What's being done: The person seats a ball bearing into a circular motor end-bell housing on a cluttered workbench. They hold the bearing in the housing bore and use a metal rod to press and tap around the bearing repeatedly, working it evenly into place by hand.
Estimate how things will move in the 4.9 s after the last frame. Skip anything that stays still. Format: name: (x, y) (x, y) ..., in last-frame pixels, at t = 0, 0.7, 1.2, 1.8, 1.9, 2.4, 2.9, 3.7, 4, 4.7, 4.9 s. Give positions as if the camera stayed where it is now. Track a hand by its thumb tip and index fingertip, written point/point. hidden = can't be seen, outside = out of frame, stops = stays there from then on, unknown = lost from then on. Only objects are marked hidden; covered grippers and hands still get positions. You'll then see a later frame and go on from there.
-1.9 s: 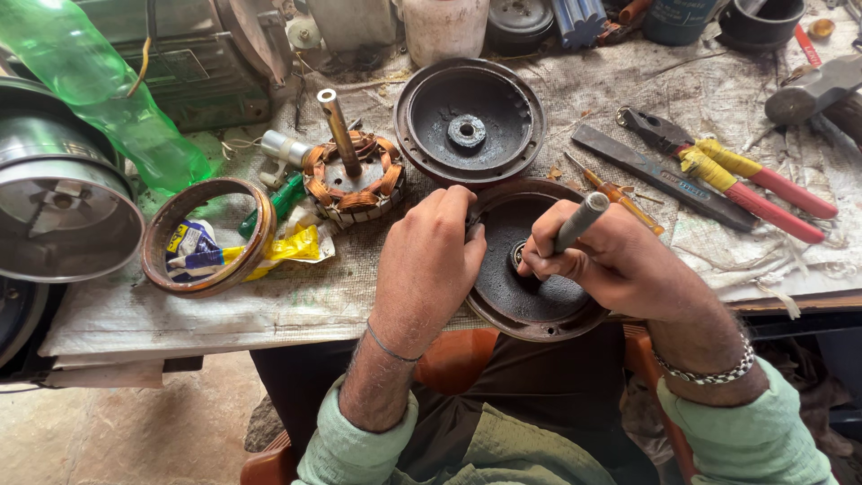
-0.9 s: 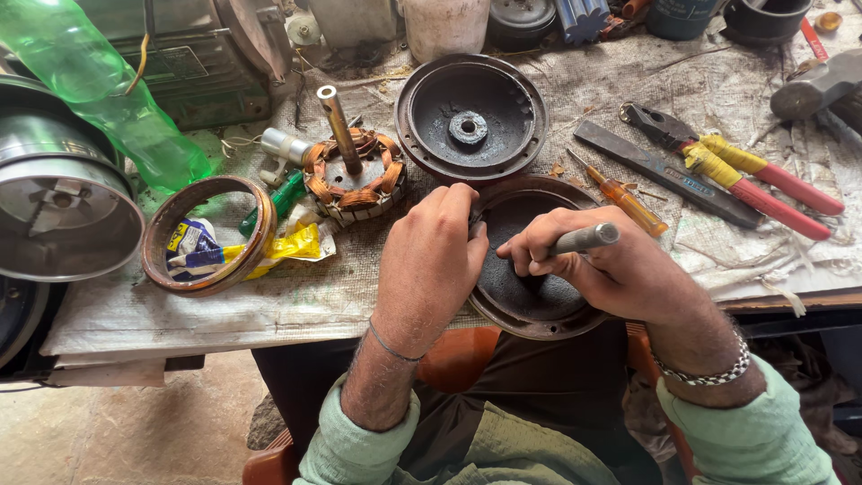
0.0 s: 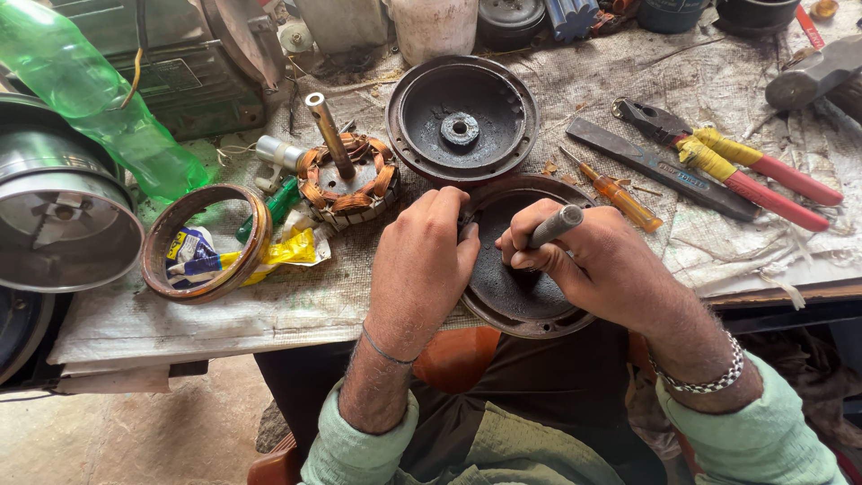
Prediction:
grey metal rod punch: (547, 233) (559, 231) (552, 255) (560, 241) (568, 246) (579, 233) (587, 226) (594, 243) (589, 237) (567, 222) (564, 219)
left hand: (476, 229)/(463, 206) (472, 229)/(461, 202) (476, 231)/(465, 205) (480, 234)/(467, 212) (481, 234)/(468, 211) (481, 233)/(468, 211) (483, 234)/(470, 209) (315, 367)/(302, 374) (338, 358)/(334, 351) (343, 312)/(334, 301) (340, 319)/(331, 309)
right hand: (534, 253)/(516, 237) (526, 262)/(528, 247) (521, 264)/(520, 252) (534, 260)/(532, 248) (534, 269)/(530, 258) (539, 263)/(538, 250) (540, 251)/(550, 244) (545, 262)/(552, 253) (541, 256)/(552, 246) (528, 245)/(538, 238) (524, 245)/(535, 239)

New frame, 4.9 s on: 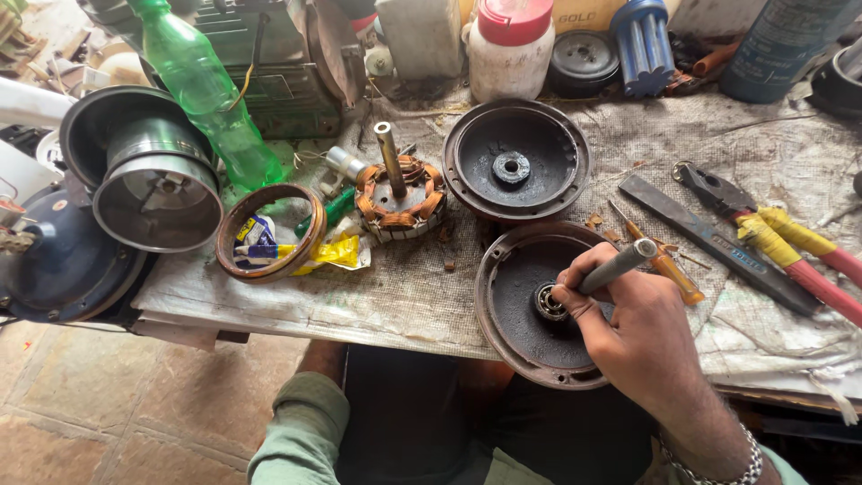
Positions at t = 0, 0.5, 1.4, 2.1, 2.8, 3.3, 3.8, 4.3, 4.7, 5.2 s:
grey metal rod punch: (606, 272) (584, 267) (576, 320) (628, 292) (654, 313) (638, 327) (646, 302) (631, 301) (658, 288) (639, 300)
left hand: (371, 321)/(366, 310) (371, 320)/(363, 309) (360, 340)/(354, 330) (450, 385)/(434, 348) (526, 274)/(507, 259) (523, 273)/(507, 264) (523, 273)/(509, 254) (523, 274)/(507, 265) (524, 272)/(510, 254) (521, 271)/(508, 256)
right hand: (560, 290)/(573, 286) (546, 285)/(560, 282) (544, 322)/(553, 313) (572, 306)/(592, 296) (595, 331)/(608, 320) (572, 341)/(582, 330) (584, 316)/(596, 307) (568, 314)/(581, 299) (594, 308)/(609, 304) (575, 304)/(592, 297)

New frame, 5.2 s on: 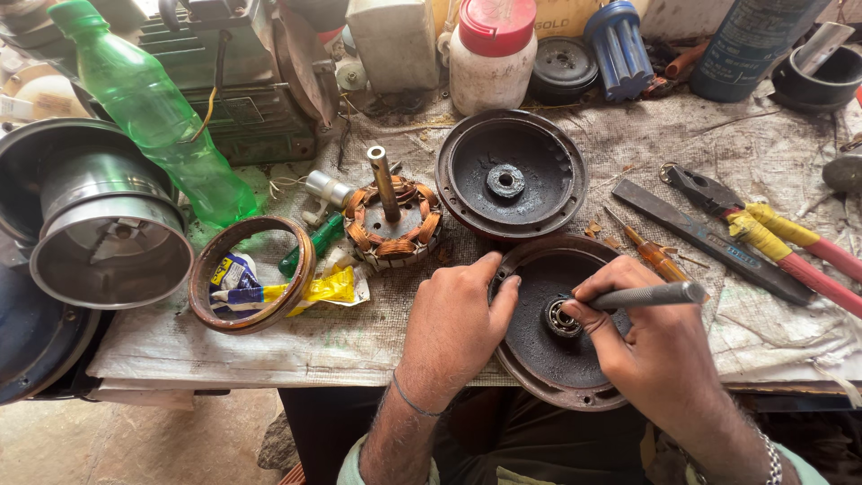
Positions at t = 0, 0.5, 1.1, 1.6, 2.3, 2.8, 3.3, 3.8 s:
grey metal rod punch: (633, 298) (643, 291) (641, 307) (632, 301) (620, 323) (630, 300) (620, 323) (628, 310)
right hand: (572, 308)/(588, 299) (582, 321)/(596, 310) (581, 338)/(597, 328) (570, 329)/(592, 324) (565, 335)/(573, 324) (573, 311)/(583, 301) (568, 335)/(572, 323) (568, 338)/(584, 327)

